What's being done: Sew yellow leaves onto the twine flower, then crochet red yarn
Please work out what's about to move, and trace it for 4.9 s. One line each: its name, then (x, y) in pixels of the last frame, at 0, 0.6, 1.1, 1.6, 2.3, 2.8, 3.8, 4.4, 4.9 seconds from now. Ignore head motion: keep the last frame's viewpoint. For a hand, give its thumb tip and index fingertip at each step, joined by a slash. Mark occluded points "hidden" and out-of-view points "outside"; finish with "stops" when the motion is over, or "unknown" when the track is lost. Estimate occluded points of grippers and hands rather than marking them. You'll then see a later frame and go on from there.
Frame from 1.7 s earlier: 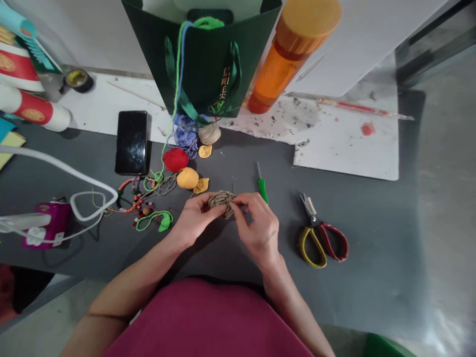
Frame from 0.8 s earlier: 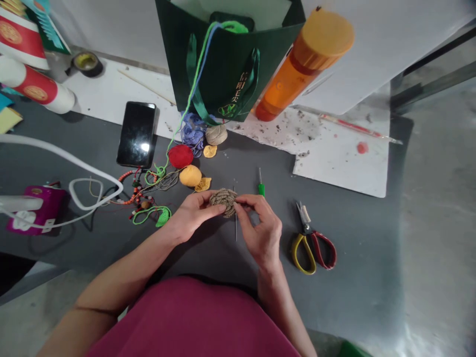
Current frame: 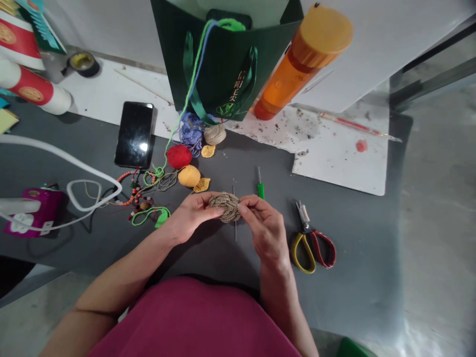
twine flower: (225, 206) (225, 205) (221, 201) (223, 199) (220, 198) (219, 198) (221, 199) (227, 203) (230, 204)
left hand: (231, 212)/(233, 200) (230, 210)/(232, 199) (230, 207)/(229, 196) (230, 203)/(230, 198) (228, 201)/(223, 196) (227, 201)/(222, 196) (229, 200)/(226, 193) (234, 207)/(235, 203) (228, 200)/(230, 204)
right hand: (236, 205)/(235, 209) (240, 203)/(237, 206) (235, 206)/(231, 205) (238, 201)/(238, 202) (234, 206)/(226, 207) (231, 206)/(226, 207) (242, 202)/(240, 194) (230, 205)/(231, 201) (232, 207)/(229, 191)

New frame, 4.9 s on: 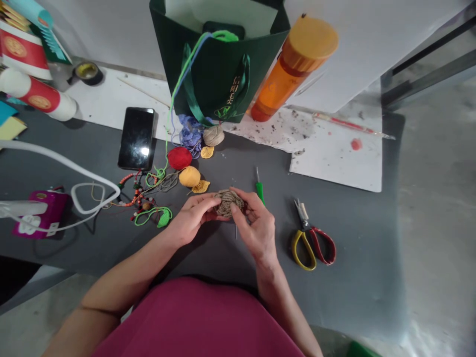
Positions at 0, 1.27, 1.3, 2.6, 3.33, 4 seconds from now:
twine flower: (230, 202) (221, 201) (221, 201) (222, 209) stops
left hand: (227, 198)/(229, 202) (224, 204)/(230, 191) (224, 203)/(230, 191) (230, 219)/(236, 204) (230, 216)/(237, 207) (228, 210)/(237, 200)
right hand: (232, 206)/(229, 190) (227, 205)/(221, 208) (227, 205)/(221, 209) (233, 204)/(227, 203) (233, 204)/(226, 205) (251, 199)/(240, 202)

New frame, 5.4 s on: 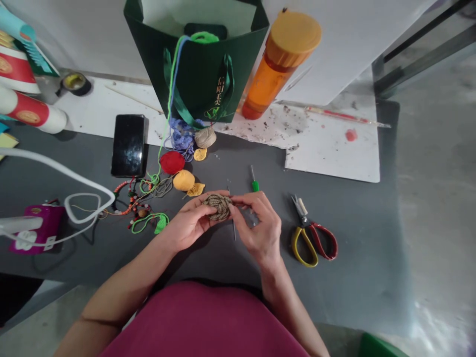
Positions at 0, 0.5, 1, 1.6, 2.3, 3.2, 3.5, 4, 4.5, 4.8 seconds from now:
twine flower: (218, 206) (219, 205) (221, 209) (219, 202) (225, 209) (219, 205) (211, 204) (208, 209) (213, 210) (215, 212)
left hand: (220, 208)/(226, 194) (219, 207)/(225, 192) (224, 212)/(231, 199) (220, 205)/(221, 191) (230, 212)/(224, 201) (223, 213)/(214, 197) (219, 212)/(212, 200) (209, 218)/(205, 198) (218, 215)/(207, 202) (218, 217)/(209, 203)
right hand: (235, 204)/(232, 204) (233, 205)/(228, 202) (234, 204)/(230, 204) (222, 211)/(225, 187) (230, 211)/(231, 189) (220, 207)/(222, 194) (215, 202)/(215, 195) (216, 215)/(219, 206) (223, 217)/(225, 205) (222, 220)/(227, 205)

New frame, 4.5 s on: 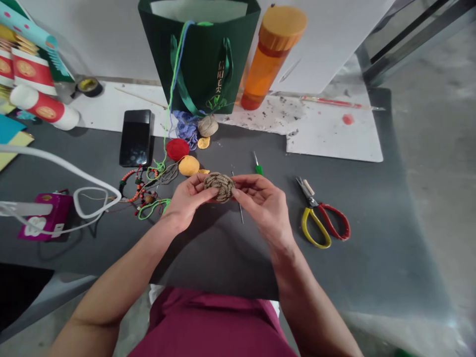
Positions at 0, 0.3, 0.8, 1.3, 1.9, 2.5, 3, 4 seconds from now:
twine flower: (219, 186) (221, 188) (219, 187) (220, 186) (221, 186) (223, 189) (226, 191) (227, 195)
left hand: (224, 189)/(213, 182) (224, 190)/(214, 183) (223, 189)/(213, 182) (224, 190)/(209, 181) (225, 191)/(211, 182) (229, 190)/(227, 185) (227, 195)/(226, 184) (221, 194)/(227, 193)
right hand: (230, 190)/(231, 181) (228, 193)/(233, 181) (232, 192)/(235, 188) (239, 192)/(235, 195) (225, 192)/(232, 176) (224, 190)/(225, 179) stops

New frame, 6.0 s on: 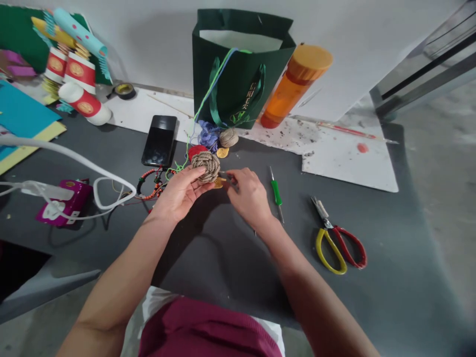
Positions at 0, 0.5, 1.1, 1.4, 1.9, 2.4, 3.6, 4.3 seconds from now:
twine flower: (206, 167) (217, 174) (224, 179) (222, 178) (225, 180) (226, 182) (224, 182) (237, 200)
yellow crocheted leaf: (219, 182) (245, 193) (241, 194) (233, 195) (234, 196) (235, 197) (231, 199) (236, 209)
left hand: (208, 167)/(203, 166) (216, 175)/(215, 175) (221, 181)/(219, 180) (220, 179)/(218, 177) (225, 181)/(221, 178) (228, 183)/(224, 180) (225, 185)/(221, 180) (238, 209)/(234, 192)
right hand: (227, 183)/(223, 178) (249, 196)/(246, 194) (246, 195)/(234, 194) (245, 193)/(242, 193) (227, 196)/(234, 197) (229, 196)/(235, 194) (249, 186)/(243, 193) (260, 187)/(253, 187)

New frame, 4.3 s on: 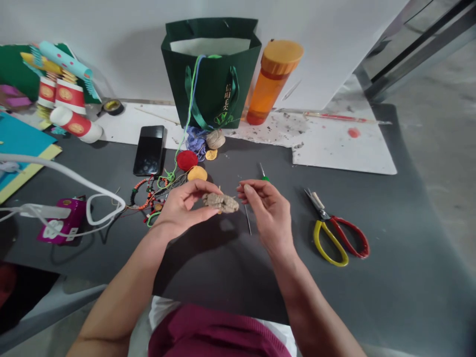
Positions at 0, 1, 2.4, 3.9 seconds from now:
twine flower: (221, 202) (220, 207) (232, 213) (230, 213)
yellow crocheted leaf: (219, 211) (217, 219) (230, 227) (228, 234)
yellow crocheted leaf: (211, 154) (235, 177) (239, 196) (251, 207)
left hand: (223, 211)/(218, 195) (220, 215)/(217, 197) (230, 220)/(227, 202) (230, 216)/(232, 194)
right hand: (244, 186)/(239, 187) (230, 181)/(240, 179) (253, 194)/(245, 193) (251, 208)/(248, 206)

